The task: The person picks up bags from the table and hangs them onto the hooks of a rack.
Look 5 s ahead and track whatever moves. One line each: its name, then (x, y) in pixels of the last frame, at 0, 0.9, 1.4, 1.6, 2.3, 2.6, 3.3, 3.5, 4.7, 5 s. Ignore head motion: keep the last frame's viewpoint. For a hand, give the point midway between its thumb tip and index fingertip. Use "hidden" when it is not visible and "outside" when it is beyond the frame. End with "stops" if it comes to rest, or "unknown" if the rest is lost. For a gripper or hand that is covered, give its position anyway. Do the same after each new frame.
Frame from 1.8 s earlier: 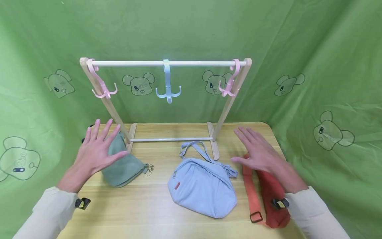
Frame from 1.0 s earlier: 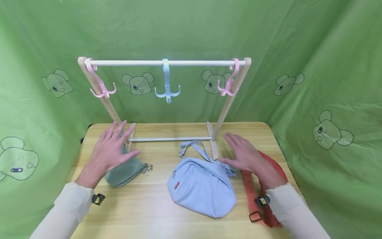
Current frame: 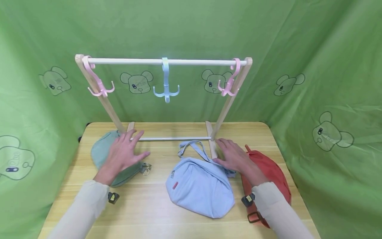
left hand: (156, 141) (169, 145) (175, 146) (178, 146) (189, 146) (192, 147) (191, 149) (189, 150) (188, 153) (187, 153)
right hand: (224, 149) (218, 151) (215, 153) (215, 155) stops

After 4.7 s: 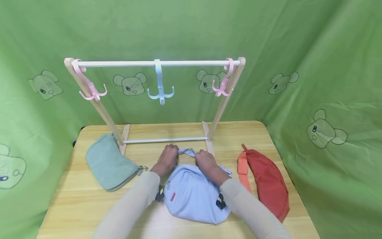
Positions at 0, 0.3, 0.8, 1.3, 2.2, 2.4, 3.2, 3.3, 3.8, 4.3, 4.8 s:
light blue fabric sling bag: (195, 193) (195, 194) (194, 193) (192, 191) (190, 184) (190, 183) (188, 168) (187, 164) (182, 151) (180, 151) (179, 148)
left hand: (184, 154) (184, 154) (182, 151) (183, 145) (181, 136) (181, 134) (178, 125) (178, 124) (177, 119) (174, 118) (173, 115)
right hand: (210, 158) (210, 158) (210, 154) (207, 149) (204, 138) (205, 136) (206, 123) (207, 122) (206, 117) (205, 115) (205, 111)

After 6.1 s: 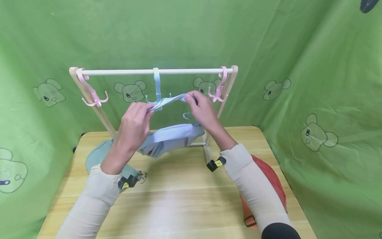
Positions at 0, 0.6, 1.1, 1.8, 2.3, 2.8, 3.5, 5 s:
light blue fabric sling bag: (171, 138) (170, 134) (169, 133) (167, 132) (166, 133) (166, 138) (165, 141) (164, 143)
left hand: (164, 108) (161, 105) (161, 106) (159, 106) (158, 107) (157, 111) (159, 114) (155, 117)
right hand: (195, 98) (190, 90) (188, 88) (185, 88) (183, 91) (184, 98) (184, 104) (187, 113)

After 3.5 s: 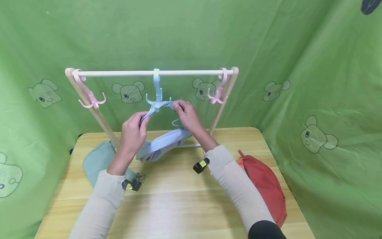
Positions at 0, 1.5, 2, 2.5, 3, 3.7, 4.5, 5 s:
left hand: (158, 115) (154, 119) (149, 122) (146, 125) (146, 129) (141, 136) (122, 144) (120, 150)
right hand: (183, 105) (186, 115) (186, 118) (186, 118) (186, 120) (182, 126) (173, 139) (167, 149)

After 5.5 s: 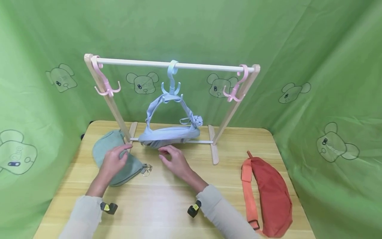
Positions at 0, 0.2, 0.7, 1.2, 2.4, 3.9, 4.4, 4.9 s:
sage green shoulder bag: (117, 161) (117, 161) (117, 161) (109, 155) (109, 153) (108, 150) (108, 153) (111, 157)
left hand: (139, 148) (144, 152) (149, 160) (148, 163) (139, 171) (131, 163) (131, 167) (132, 171)
right hand: (169, 152) (168, 154) (157, 166) (149, 173) (142, 176) (153, 171) (153, 163) (157, 163)

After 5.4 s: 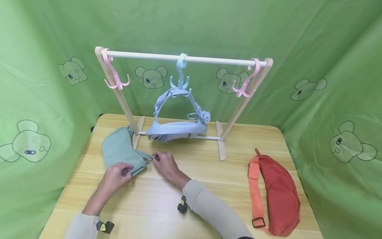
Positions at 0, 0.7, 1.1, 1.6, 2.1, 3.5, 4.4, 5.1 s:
sage green shoulder bag: (122, 153) (121, 154) (121, 155) (121, 156) (122, 161) (128, 166) (127, 163) (136, 157)
left hand: (141, 169) (147, 161) (151, 155) (152, 156) (152, 153) (140, 146) (132, 135) (123, 123)
right hand: (164, 156) (161, 156) (161, 157) (161, 159) (154, 159) (154, 145) (153, 133) (153, 126)

